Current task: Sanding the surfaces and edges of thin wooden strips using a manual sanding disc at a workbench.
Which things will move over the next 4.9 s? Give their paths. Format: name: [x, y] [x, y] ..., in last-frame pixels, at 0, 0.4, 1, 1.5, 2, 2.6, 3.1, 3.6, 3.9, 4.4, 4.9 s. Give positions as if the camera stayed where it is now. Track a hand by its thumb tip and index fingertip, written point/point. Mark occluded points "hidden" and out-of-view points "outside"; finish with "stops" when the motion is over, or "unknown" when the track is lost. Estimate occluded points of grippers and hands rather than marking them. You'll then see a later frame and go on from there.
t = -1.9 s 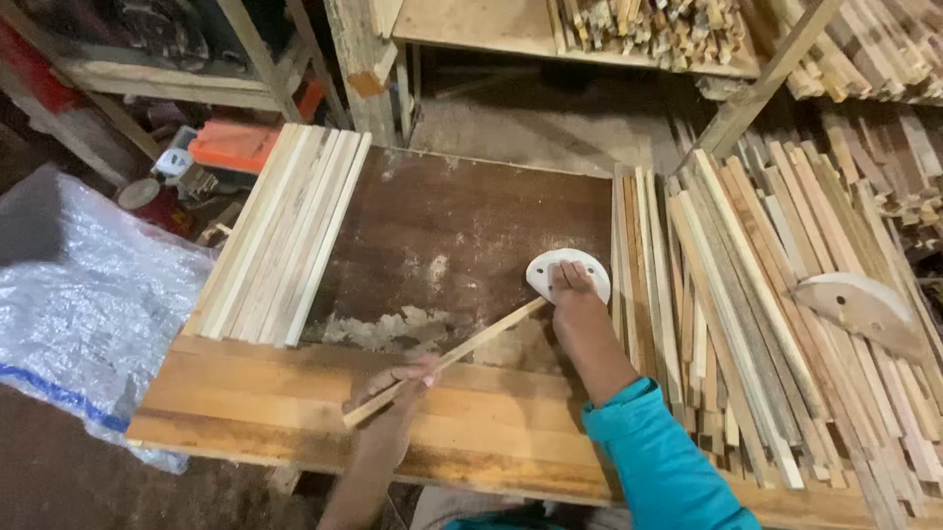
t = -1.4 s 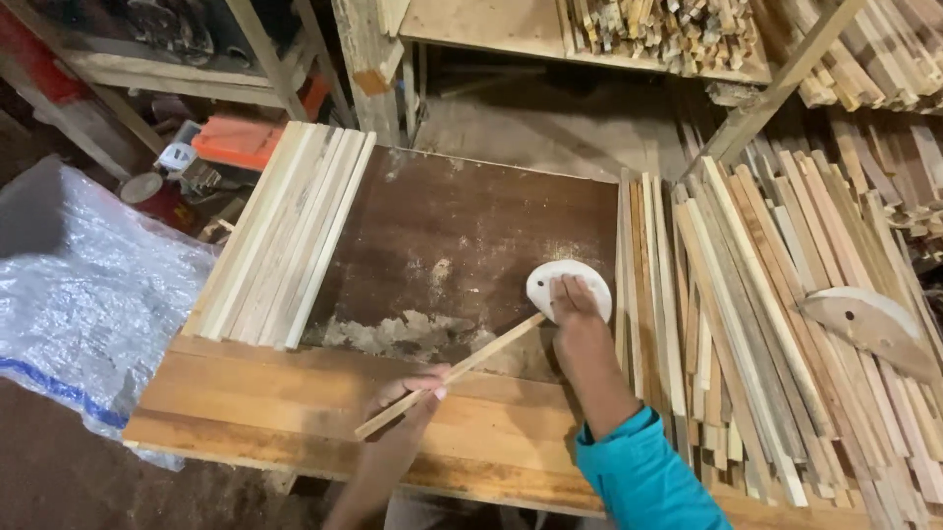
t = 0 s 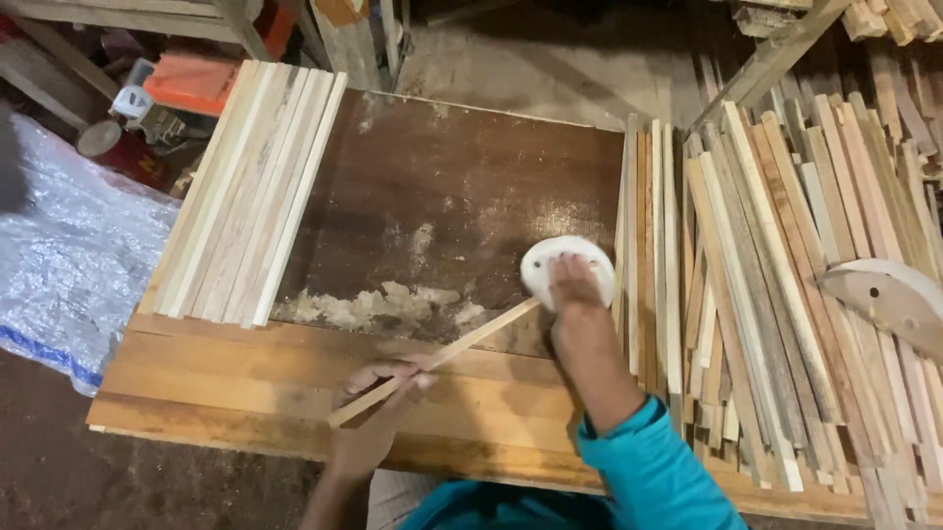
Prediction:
round sanding disc with holes: [567, 272] [470, 329] [572, 251] [569, 240] [384, 183] [331, 162] [330, 169] [540, 228] [832, 371] outside [758, 367]
thin tan wooden strip: [449, 352] [456, 337] [451, 343] [448, 345] [334, 256] [307, 224] [295, 203] [304, 208] stops
thin pale wooden strip: [782, 256] [782, 256] [782, 256] [782, 256] [782, 256] [782, 256] [782, 256] [782, 256] [782, 256] [755, 282] [613, 275]
left hand: [418, 384]/[416, 375] [409, 377]/[411, 367] [413, 385]/[418, 385] [365, 389]/[411, 387] [326, 326]/[330, 322] [297, 318]/[291, 309] [267, 313]/[276, 308] [371, 322]/[359, 302] [677, 357]/[679, 338] [794, 328]/[742, 269] [583, 315]/[583, 292]
right hand: [562, 304]/[553, 272] [476, 330]/[475, 308] [569, 260]/[563, 244] [578, 268]/[566, 224] [386, 187]/[390, 189] [334, 160]/[352, 149] [331, 163]/[352, 158] [550, 243]/[558, 211] [842, 409]/[884, 374] [922, 471]/outside [771, 403]/[798, 375]

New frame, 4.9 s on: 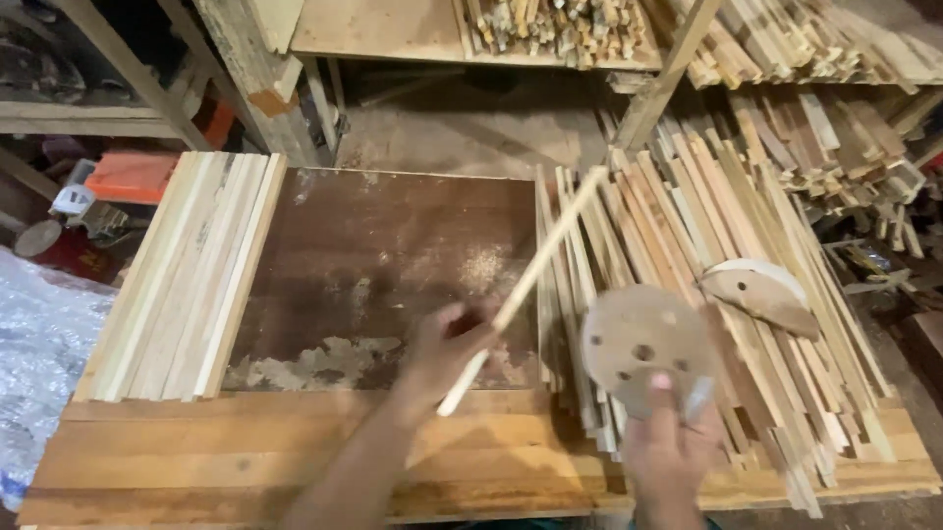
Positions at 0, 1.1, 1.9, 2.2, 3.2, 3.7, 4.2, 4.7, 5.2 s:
round sanding disc with holes: [647, 350] [461, 303] [419, 341] [440, 317] [406, 339] [464, 305] [484, 285] [493, 268] [484, 267]
thin pale wooden strip: [523, 291] [354, 378] [341, 387] [336, 387] [341, 383] [365, 387] [364, 385] [359, 371] [360, 369]
left hand: [503, 330]/[506, 311] [360, 381]/[369, 375] [346, 383]/[361, 390] [345, 381]/[359, 384] [348, 377]/[364, 382] [370, 388]/[380, 382] [372, 387]/[375, 387] [369, 375]/[373, 376] [375, 375]/[374, 377]
right hand: [658, 378]/[679, 352] [448, 324]/[446, 302] [417, 362]/[395, 329] [430, 320]/[423, 299] [404, 349]/[392, 328] [454, 321]/[448, 303] [468, 290]/[455, 277] [500, 297]/[468, 261] [476, 284]/[456, 273]

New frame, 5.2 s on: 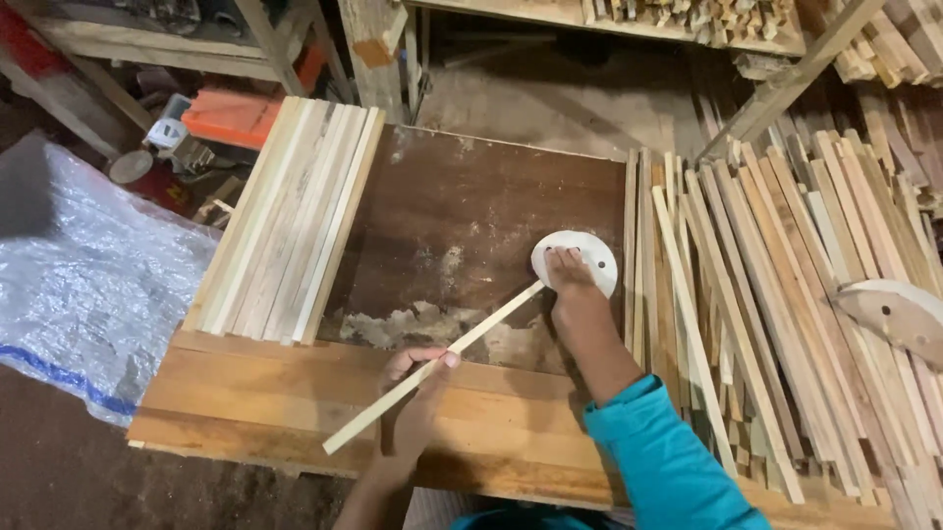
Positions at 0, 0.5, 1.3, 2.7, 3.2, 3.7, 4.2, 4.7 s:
round sanding disc with holes: [575, 264] [581, 269] [546, 285] [575, 267] [583, 276] [562, 281] [566, 276] [520, 304]
left hand: [455, 360]/[450, 361] [450, 362]/[446, 358] [432, 352]/[437, 349] [451, 372]/[449, 371] [441, 369]/[438, 362] [447, 368]/[441, 367] [441, 370]/[438, 366] [444, 378]/[440, 365]
right hand: [564, 280]/[543, 266] [566, 285]/[550, 261] [546, 315]/[520, 286] [583, 298]/[556, 258] [562, 315]/[561, 270] [566, 317]/[540, 271] [549, 297]/[525, 277] [520, 302]/[486, 295]

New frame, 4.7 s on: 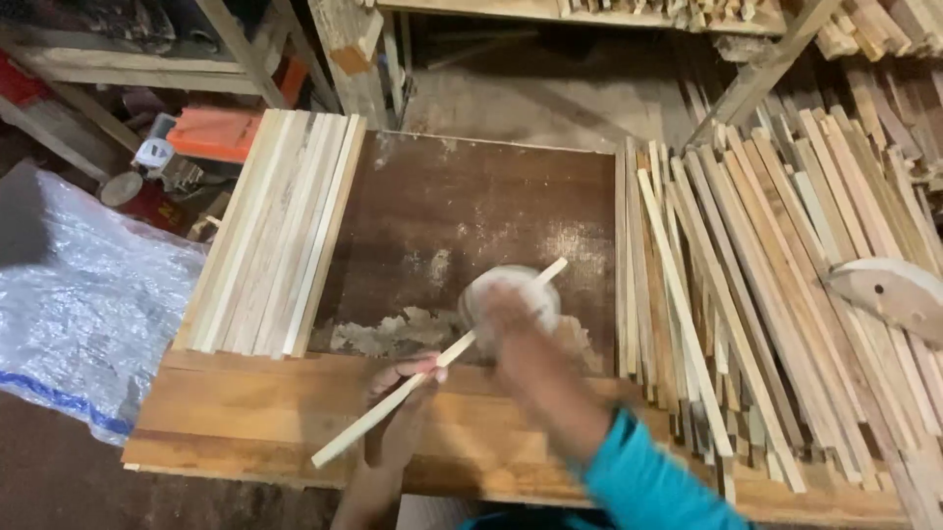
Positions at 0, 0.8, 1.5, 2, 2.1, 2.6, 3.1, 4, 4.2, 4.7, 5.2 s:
round sanding disc with holes: [510, 305] [545, 350] [530, 280] [508, 280] [552, 252] [555, 247] [565, 240] [559, 248] [480, 326] [472, 332] [533, 275]
thin pale wooden strip: [441, 362] [413, 290] [459, 356] [444, 334] [448, 340] [444, 341] [447, 335] [443, 342] [447, 346] [451, 344] [442, 329]
left hand: [438, 383]/[432, 370] [477, 341]/[475, 321] [434, 375]/[453, 358] [412, 358]/[436, 361] [416, 357]/[438, 364] [409, 359]/[433, 368] [409, 362]/[427, 355] [418, 360]/[419, 364] [419, 368]/[421, 370] [422, 368]/[425, 368] [408, 355]/[414, 346]
right hand: [508, 303]/[475, 297] [524, 358]/[511, 365] [549, 312]/[511, 273] [507, 288]/[497, 294] [540, 267]/[526, 241] [548, 262]/[529, 243] [563, 265]/[541, 229] [545, 261]/[531, 240] [475, 320]/[467, 317] [477, 336]/[469, 322] [520, 298]/[516, 264]

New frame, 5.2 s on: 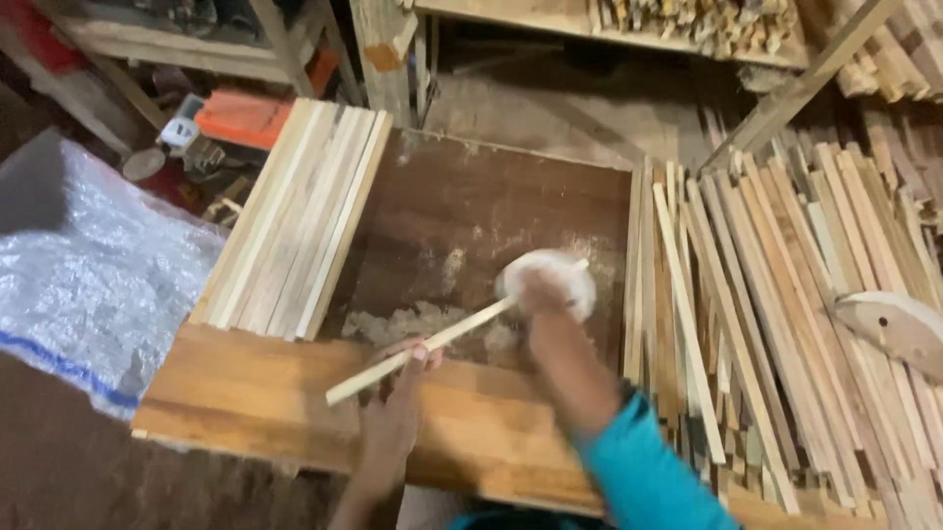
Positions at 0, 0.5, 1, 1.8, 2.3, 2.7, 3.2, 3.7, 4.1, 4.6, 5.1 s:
round sanding disc with holes: [547, 287] [498, 323] [486, 340] [543, 278] [570, 270] [551, 277] [495, 322] [476, 350] [586, 238] [401, 222] [380, 219]
thin pale wooden strip: [457, 331] [459, 344] [461, 349] [459, 343] [458, 349] [464, 341] [457, 346] [458, 351] [430, 340] [374, 255] [356, 245]
left hand: [422, 353]/[428, 345] [424, 358]/[434, 367] [426, 364]/[437, 366] [436, 365]/[439, 358] [434, 370]/[438, 360] [438, 361]/[438, 356] [426, 371]/[430, 353] [426, 371]/[430, 368] [407, 368]/[408, 358] [355, 347]/[345, 328] [324, 336]/[324, 331]
right hand: [532, 308]/[531, 275] [505, 316]/[485, 303] [491, 342]/[468, 319] [532, 282]/[507, 288] [555, 271]/[528, 279] [541, 278]/[511, 277] [509, 321]/[489, 311] [481, 358]/[464, 326] [585, 265]/[598, 214] [381, 215]/[397, 220] [372, 207]/[390, 205]

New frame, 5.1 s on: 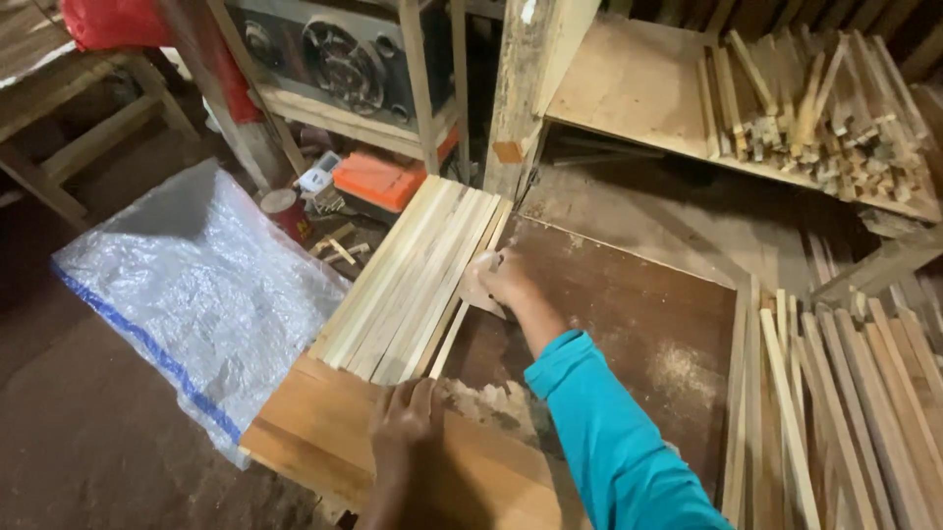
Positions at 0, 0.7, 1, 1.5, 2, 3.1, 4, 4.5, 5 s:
round sanding disc with holes: [483, 281] [492, 280] [488, 286] [783, 490] outside [608, 417] [614, 378] [639, 362] [663, 359]
thin pale wooden strip: [790, 424] [790, 424] [790, 424] [790, 424] [825, 465] [531, 425] [548, 416] [545, 421] [540, 426]
left hand: [434, 389]/[432, 383] [434, 379]/[356, 364] [438, 385]/[356, 368] [652, 492]/[661, 444] [810, 470]/[789, 441] [513, 419]/[515, 430] [530, 420]/[530, 433] [526, 423]/[532, 429] [501, 444]/[493, 454]
right hand: [480, 269]/[495, 270] [483, 266]/[495, 260] [494, 275]/[506, 277] outside/[829, 513] outside [600, 455]/[580, 407] [604, 431]/[593, 387] [623, 377]/[612, 349] [653, 371]/[643, 341]

